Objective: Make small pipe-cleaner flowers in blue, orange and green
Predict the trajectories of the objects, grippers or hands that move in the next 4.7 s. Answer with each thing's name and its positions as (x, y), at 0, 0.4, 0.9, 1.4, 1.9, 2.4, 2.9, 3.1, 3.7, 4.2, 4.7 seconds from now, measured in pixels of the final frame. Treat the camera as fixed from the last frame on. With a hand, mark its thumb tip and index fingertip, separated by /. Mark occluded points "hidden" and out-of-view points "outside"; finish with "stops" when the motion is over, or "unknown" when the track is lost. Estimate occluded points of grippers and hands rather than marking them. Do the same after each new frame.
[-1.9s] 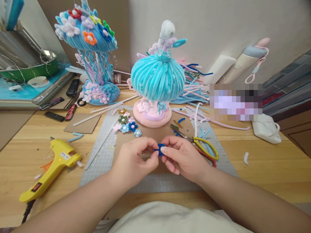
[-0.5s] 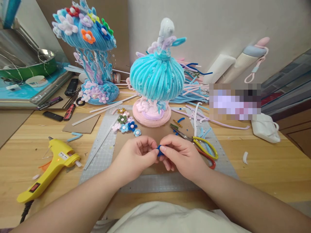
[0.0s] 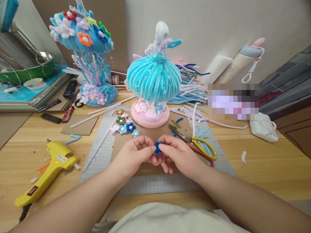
left hand: (159, 146)/(156, 149) (160, 152)/(158, 150) (156, 150)/(159, 150) (154, 151)/(157, 151) (153, 153)/(156, 152) (154, 149)/(156, 147) (155, 149)/(156, 146) (158, 149)/(158, 147) (156, 152)/(157, 149) (155, 155)/(157, 151) (158, 144)/(153, 144)

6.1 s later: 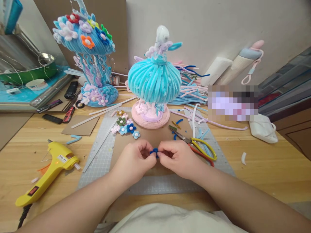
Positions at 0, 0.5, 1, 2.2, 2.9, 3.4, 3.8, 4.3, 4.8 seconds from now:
small dark blue pipe-cleaner flower: (155, 152) (154, 149) (155, 147) (154, 148) (154, 147) (154, 146) (154, 150) (153, 147) (153, 146)
left hand: (155, 155)/(154, 156) (155, 151)/(154, 150) (158, 148)/(156, 150) (156, 150)/(154, 153) (155, 147)/(153, 146) (155, 147)/(151, 146) (156, 150)/(151, 153) (156, 147)/(151, 149) (157, 146)/(152, 144)
right hand: (161, 155)/(163, 160) (158, 148)/(160, 155) (158, 146)/(159, 151) (158, 150)/(159, 155) (157, 147)/(157, 152) (156, 148)/(158, 157) (156, 152)/(160, 157) (157, 149)/(161, 155) (155, 145)/(157, 151)

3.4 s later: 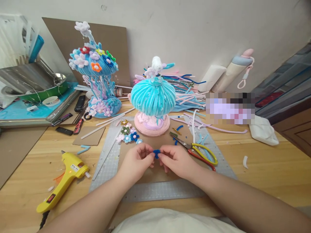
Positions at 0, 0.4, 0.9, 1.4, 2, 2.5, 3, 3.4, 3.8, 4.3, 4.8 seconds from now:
left hand: (158, 154)/(154, 153) (159, 157)/(155, 160) (159, 154)/(154, 156) (159, 153)/(155, 152) (155, 157)/(154, 161) (154, 159)/(155, 167) (155, 159)/(154, 167) (153, 160)/(151, 169) (157, 156)/(157, 158) (159, 155)/(154, 157) (154, 161)/(155, 166)

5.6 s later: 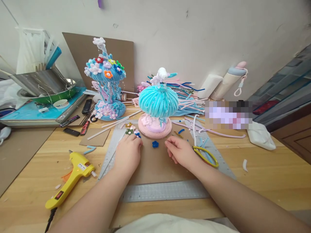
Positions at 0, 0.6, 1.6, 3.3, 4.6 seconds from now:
pile of blue and pink pipe cleaners: (183, 100) (183, 100) (179, 96) (180, 91) (180, 92)
left hand: (140, 144)/(143, 146) (149, 147)/(152, 145) (157, 152)/(162, 150) (158, 156)/(164, 154) (159, 156)/(164, 157)
right hand: (165, 143)/(166, 148) (163, 157)/(156, 145) (168, 97)/(164, 89) (175, 100)/(169, 99) (169, 108)/(167, 108)

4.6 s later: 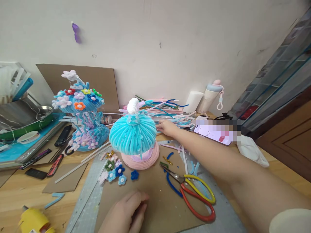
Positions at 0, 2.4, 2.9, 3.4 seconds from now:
pile of blue and pink pipe cleaners: (165, 114) (163, 118) (164, 117) (167, 121)
left hand: (143, 204)/(151, 203) (145, 216)/(154, 216) stops

